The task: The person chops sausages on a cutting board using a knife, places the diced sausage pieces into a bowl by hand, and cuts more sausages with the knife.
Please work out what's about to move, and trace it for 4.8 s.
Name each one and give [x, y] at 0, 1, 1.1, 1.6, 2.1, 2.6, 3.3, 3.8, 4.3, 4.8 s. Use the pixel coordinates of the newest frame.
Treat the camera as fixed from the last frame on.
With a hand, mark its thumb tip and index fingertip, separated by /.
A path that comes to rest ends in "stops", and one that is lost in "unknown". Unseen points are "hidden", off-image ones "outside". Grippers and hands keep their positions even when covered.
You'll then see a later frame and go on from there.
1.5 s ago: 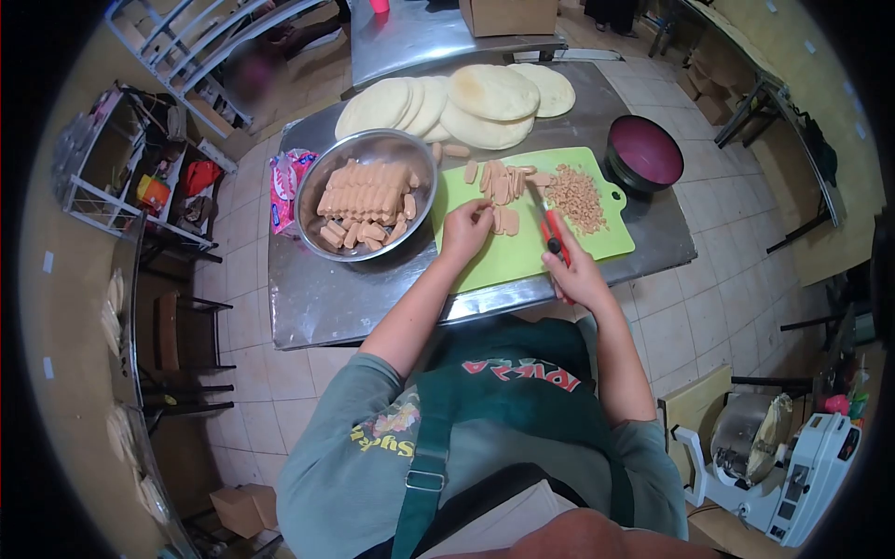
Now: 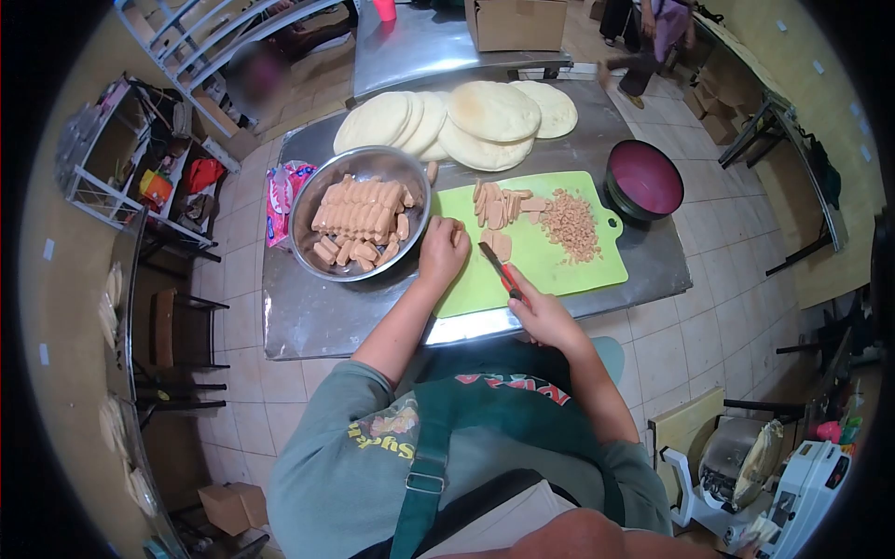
red-handled utility knife: [510, 284] [483, 265] [482, 261] [489, 267] [500, 276] [485, 262] [498, 289] [485, 269] stops
sausage slice: [488, 242] [469, 241] stops
left hand: [463, 233]/[459, 228] [468, 247]/[462, 250] stops
right hand: [513, 302]/[512, 264] [485, 287]/[487, 250] [483, 283]/[484, 245] [492, 280]/[487, 246] [508, 300]/[502, 263] [489, 282]/[483, 244] [505, 313]/[499, 273] [490, 292]/[486, 251] [485, 279]/[479, 240] [489, 292]/[484, 254]

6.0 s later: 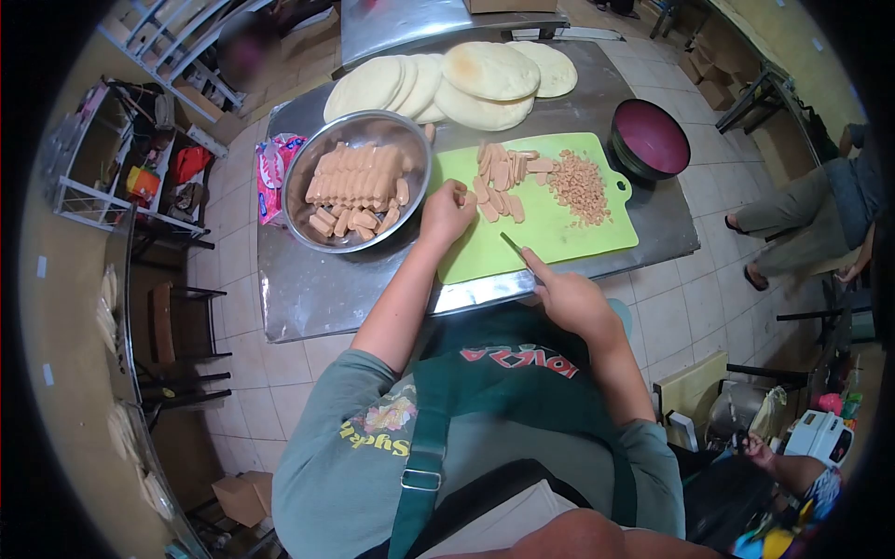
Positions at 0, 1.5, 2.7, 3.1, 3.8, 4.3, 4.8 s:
red-handled utility knife: [531, 266] [490, 230] [487, 232] [484, 230] [502, 254] [485, 233] [483, 232]
sausage slice: [460, 197] [471, 209] stops
left hand: [478, 208]/[461, 193] [470, 213]/[463, 214] stops
right hand: [539, 291]/[528, 249] [493, 254]/[492, 214] [491, 256]/[492, 215] [484, 252]/[486, 212] [507, 282]/[504, 240] [487, 259]/[486, 217] [485, 257]/[482, 215]

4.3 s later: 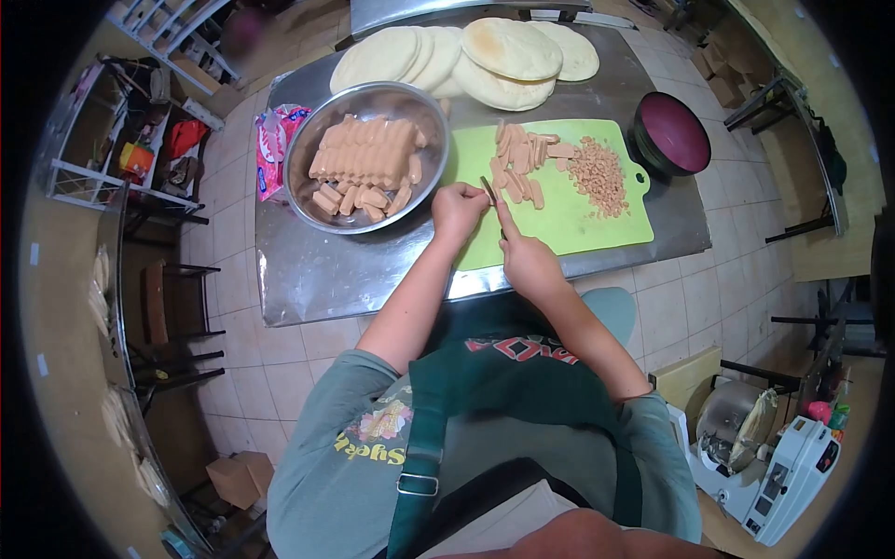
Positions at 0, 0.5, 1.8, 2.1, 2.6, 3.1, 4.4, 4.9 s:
red-handled utility knife: [502, 218] [499, 216] [540, 266] [529, 266] [521, 238] [523, 237] [521, 241] [526, 245]
sausage slice: hidden hidden [519, 180] [520, 167] [479, 209] [478, 217] [485, 215] [488, 214]
left hand: [486, 200]/[481, 199] [486, 201]/[479, 198] [510, 189]/[517, 181] [520, 182]/[518, 166] [483, 214]/[467, 194] [466, 206]/[461, 195] [491, 222]/[478, 206] [495, 220]/[482, 210]
right hand: [503, 245]/[504, 201] [501, 243]/[500, 198] [550, 283]/[538, 242] [538, 285]/[527, 243] [525, 258]/[521, 223] [526, 260]/[524, 221] [526, 263]/[525, 222] [531, 274]/[533, 235]

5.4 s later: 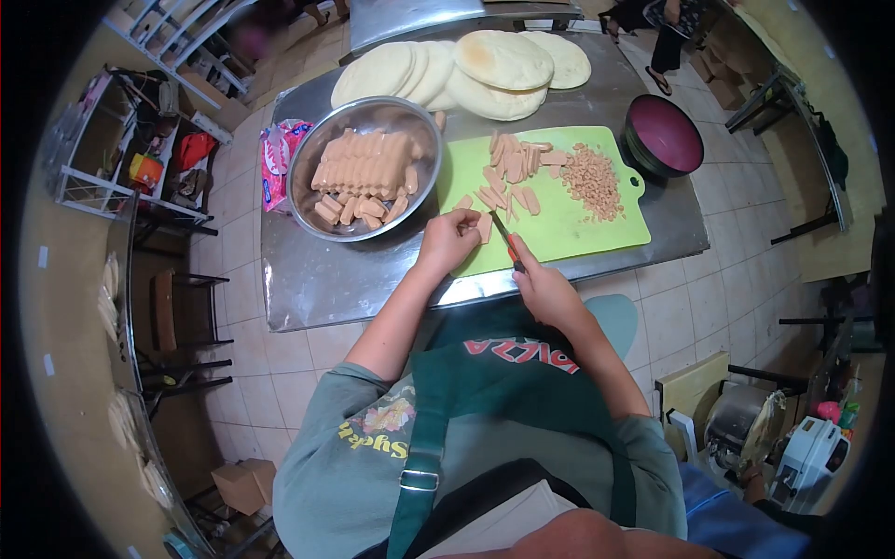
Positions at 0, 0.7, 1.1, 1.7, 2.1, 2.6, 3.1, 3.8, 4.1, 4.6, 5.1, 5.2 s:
red-handled utility knife: [513, 252] [510, 239] [512, 242] [508, 239] [510, 243] [533, 257] [508, 245] [508, 243] [528, 264] [510, 248] stops
right hand: [518, 276]/[518, 236] [517, 266]/[515, 225] [522, 273]/[515, 231] [521, 268]/[507, 225] [527, 277]/[513, 236] [547, 293]/[534, 251] [524, 276]/[509, 235] [537, 280]/[510, 237] [548, 296]/[530, 255] [522, 281]/[511, 237] [523, 274]/[503, 231] [523, 272]/[504, 228]

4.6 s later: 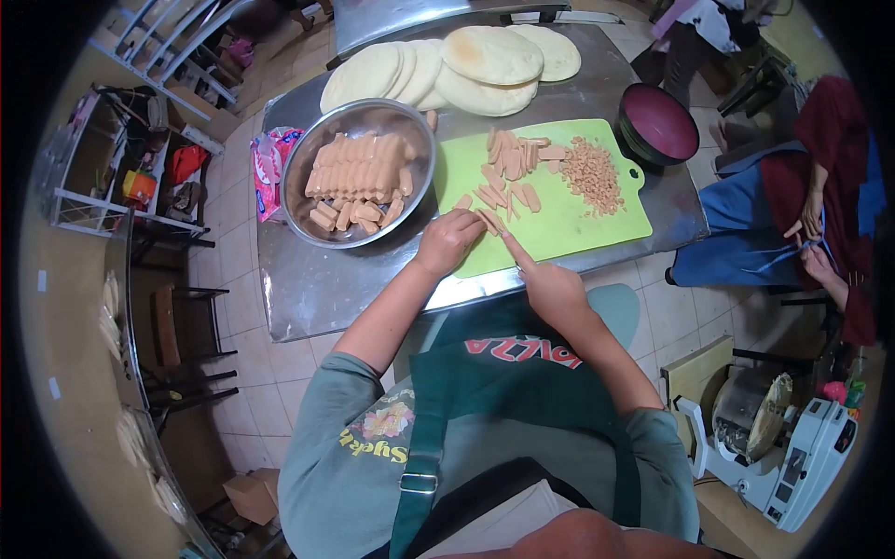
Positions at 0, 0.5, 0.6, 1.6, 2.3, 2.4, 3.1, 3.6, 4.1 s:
red-handled utility knife: [510, 246] [507, 245] [507, 244] [526, 256] [526, 262] [519, 264] [504, 240] [502, 241] [524, 260]
sausage slice: [463, 203] [463, 203] [463, 203] [463, 203] [462, 203] [463, 203] [476, 220] stops
left hand: [475, 235]/[482, 226] [476, 234]/[482, 225] [479, 234]/[483, 226] [489, 235]/[485, 231] [465, 213]/[468, 202] [463, 209]/[465, 197] [474, 232]/[474, 223] stops
right hand: [525, 279]/[511, 235] [525, 271]/[503, 229] [525, 270]/[503, 226] [548, 284]/[527, 244] [543, 292]/[525, 249] [535, 291]/[516, 249] [512, 270]/[507, 225] [514, 271]/[502, 227] [541, 288]/[524, 245]

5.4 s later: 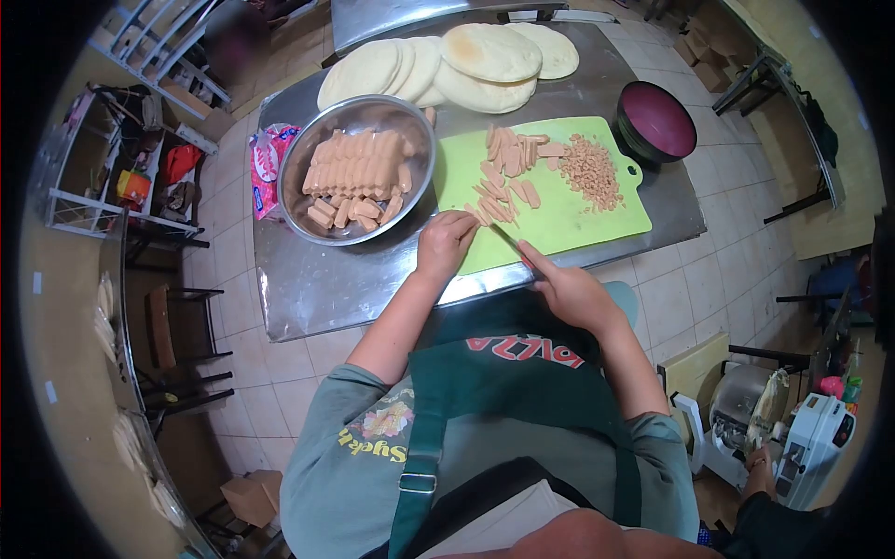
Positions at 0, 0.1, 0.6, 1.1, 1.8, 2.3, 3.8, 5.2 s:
red-handled utility knife: [523, 256] [514, 247] [494, 236] [497, 236] [499, 239] [497, 240] [580, 211] [582, 211]
right hand: [542, 285]/[523, 240] [531, 279]/[515, 233] [513, 267]/[493, 223] [512, 259]/[495, 217] [520, 268]/[493, 227] [522, 266]/[493, 229] [580, 241]/[584, 197] [579, 232]/[587, 193]

